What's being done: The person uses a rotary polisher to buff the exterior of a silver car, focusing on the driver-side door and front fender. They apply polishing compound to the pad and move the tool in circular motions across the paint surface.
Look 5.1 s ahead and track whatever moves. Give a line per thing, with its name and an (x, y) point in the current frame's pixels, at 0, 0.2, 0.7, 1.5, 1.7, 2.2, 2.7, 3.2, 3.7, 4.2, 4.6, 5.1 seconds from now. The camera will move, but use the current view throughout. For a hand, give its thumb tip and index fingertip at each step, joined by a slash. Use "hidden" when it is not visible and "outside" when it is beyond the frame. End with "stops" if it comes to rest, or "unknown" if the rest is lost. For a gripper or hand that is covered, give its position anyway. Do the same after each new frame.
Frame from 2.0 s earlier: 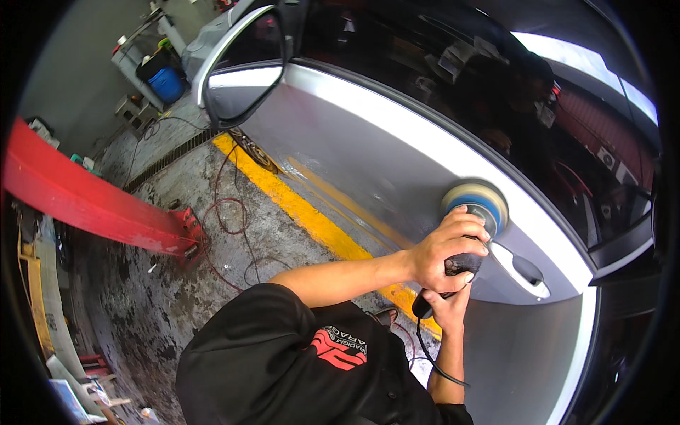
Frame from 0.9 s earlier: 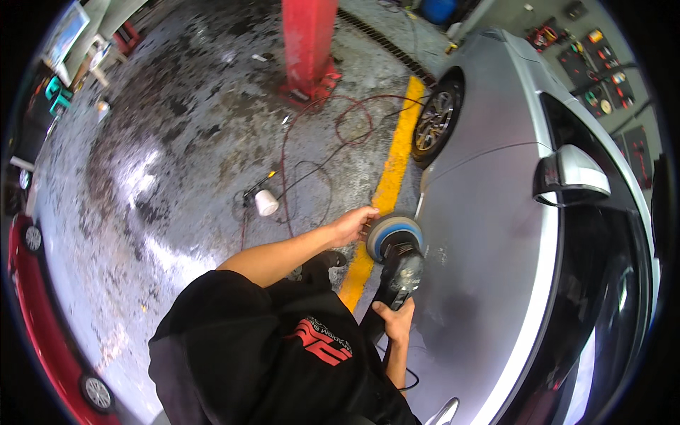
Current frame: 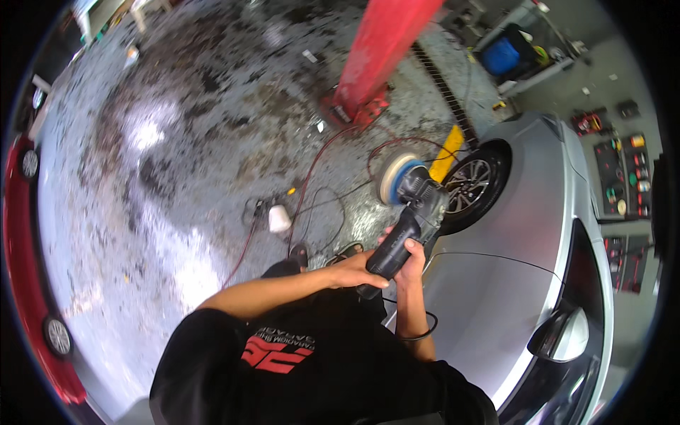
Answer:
black rotary polisher: (412, 212) (442, 176) (475, 138) (518, 97) (518, 96) (536, 95) (515, 90) (510, 76) (525, 70) stops
yellow polishing compound bottle: (499, 105) (499, 105) (499, 105) (499, 105) (499, 105) (499, 105) (499, 105) (498, 100) (553, 84) (557, 79) (559, 78) (563, 72)
left hand: (385, 281)/(387, 262) (407, 249)/(410, 215) (479, 174)/(460, 160) (496, 44)/(490, 45) (497, 57)/(492, 58) (506, 70)/(502, 69) (496, 107)/(498, 113) (498, 105)/(495, 103) (553, 86)/(550, 89) (558, 80)/(555, 85) (559, 78)/(557, 83) (561, 71)/(562, 76)
right hand: (408, 244)/(394, 227) (445, 207)/(426, 177) (478, 138)/(466, 139) (524, 101)/(510, 93) (526, 101)/(512, 91) (538, 97)/(530, 87) (511, 92)/(505, 85) (511, 75)/(506, 70) (527, 68)/(522, 69) stops

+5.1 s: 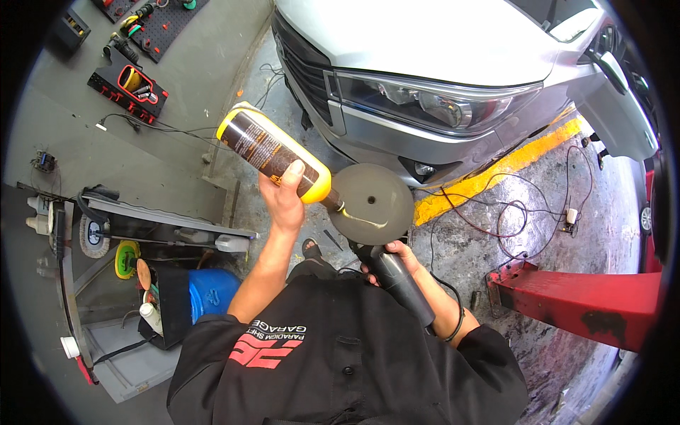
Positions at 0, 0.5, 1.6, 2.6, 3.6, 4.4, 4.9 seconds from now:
black rotary polisher: (379, 249) (379, 258) (365, 266) (347, 267) (353, 254) (477, 315) (522, 272)
yellow polishing compound bottle: (276, 154) (272, 149) (279, 147) (256, 176) (295, 230) hidden hidden
left hand: (291, 164)/(289, 151) (294, 159)/(287, 146) (313, 165)/(299, 146) (266, 186)/(263, 173) (296, 226)/(289, 226) (440, 230)/(445, 213) (531, 244)/(568, 224)
right hand: (390, 243)/(359, 254) (389, 251)/(360, 261) (374, 259)/(351, 268) (351, 256)/(329, 267) (353, 260)/(332, 258) (488, 313)/(464, 293) (535, 276)/(515, 254)

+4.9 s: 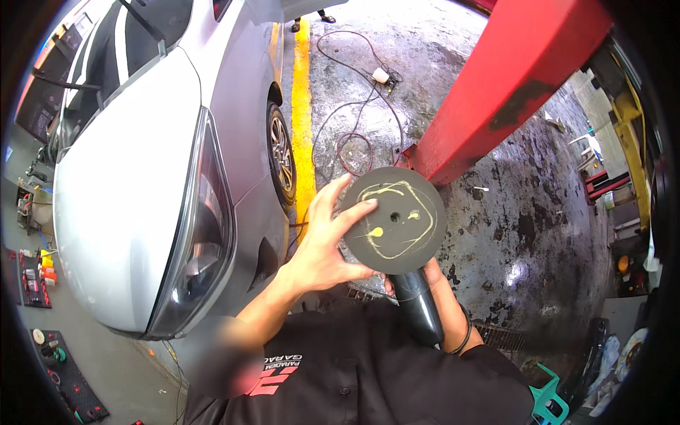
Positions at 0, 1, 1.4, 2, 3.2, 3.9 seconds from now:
black rotary polisher: (404, 261) (376, 91) (361, 39) (361, 3) outside outside
left hand: (371, 269)/(374, 202) (346, 73)/(348, 43) (331, 12)/outside outside outside outside
right hand: (417, 248)/(379, 256) (384, 86)/(359, 97) (369, 35)/(347, 43) (369, 0)/(351, 5) outside outside

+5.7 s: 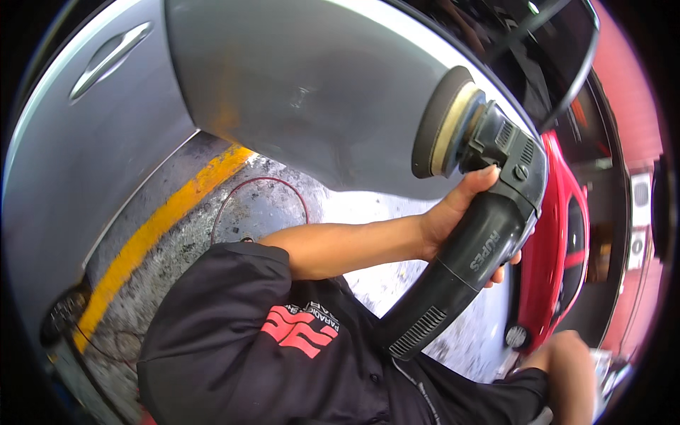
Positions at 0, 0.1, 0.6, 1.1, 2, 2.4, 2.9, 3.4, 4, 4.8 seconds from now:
black rotary polisher: (494, 197) (486, 157) (439, 73) outside (324, 19) (490, 131) (454, 88) outside outside (182, 24)
left hand: (476, 153)/(529, 227) (455, 121)/(525, 190) (407, 42)/(476, 88) outside (345, 34)/(342, 26) (509, 179)/(493, 140) (477, 145)/(451, 99) outside outside (139, 49)/(201, 22)

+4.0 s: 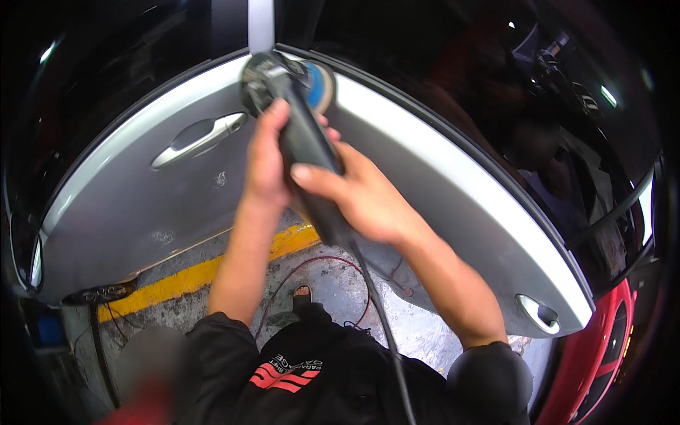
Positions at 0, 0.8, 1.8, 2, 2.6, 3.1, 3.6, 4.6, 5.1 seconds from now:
black rotary polisher: (297, 122) (304, 158) (568, 354) (562, 338) (427, 284) (542, 360) (481, 316) (425, 276) (290, 208)
left hand: (274, 99)/(313, 113) (254, 169)/(325, 163) (562, 383)/(560, 347) (549, 376)/(549, 337) (434, 328)/(444, 301) (526, 396)/(525, 364) (470, 378)/(479, 338) (418, 306)/(418, 305) (282, 226)/(271, 185)
right hand: (299, 172)/(315, 159) (323, 250)/(353, 195) (517, 389)/(521, 365) (495, 384)/(508, 358) (430, 341)/(451, 310) (489, 402)/(497, 382) (451, 355)/(478, 337) (381, 289)/(400, 279) (289, 227)/(320, 198)

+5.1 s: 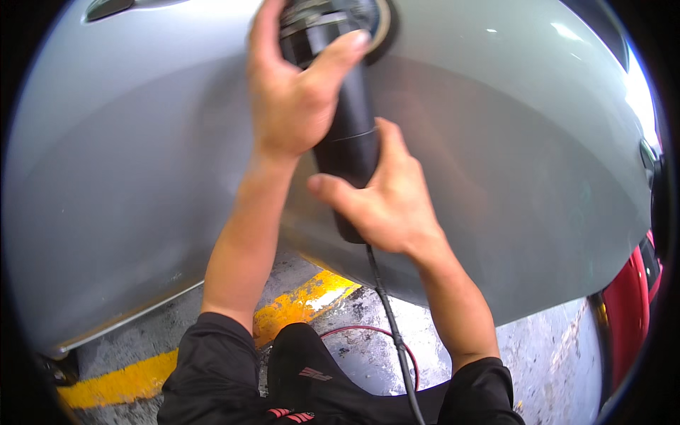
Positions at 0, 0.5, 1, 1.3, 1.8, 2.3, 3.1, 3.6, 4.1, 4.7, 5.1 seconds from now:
black rotary polisher: (338, 85) (318, 131) (366, 190) (501, 230) (625, 247) (582, 293) (537, 322) (376, 257) (312, 282) (471, 343) (427, 328)
left hand: (354, 53)/outside (333, 151)/(274, 89) (384, 227)/(328, 155) (512, 275)/(539, 230) (625, 287)/(645, 265) (568, 337)/(596, 316) (528, 363)/(548, 342) (384, 287)/(344, 249) (279, 294)/(282, 269) (467, 366)/(451, 340) (415, 329)/(403, 310)
right hand: (320, 181)/(374, 126) (315, 239)/(355, 186) (361, 292)/(395, 236) (445, 308)/(489, 269) (587, 301)/(590, 281) (520, 343)/(535, 327) (493, 365)/(507, 347) (383, 321)/(407, 279) (357, 324)/(350, 286) (484, 377)/(493, 355) (446, 359)/(454, 338)

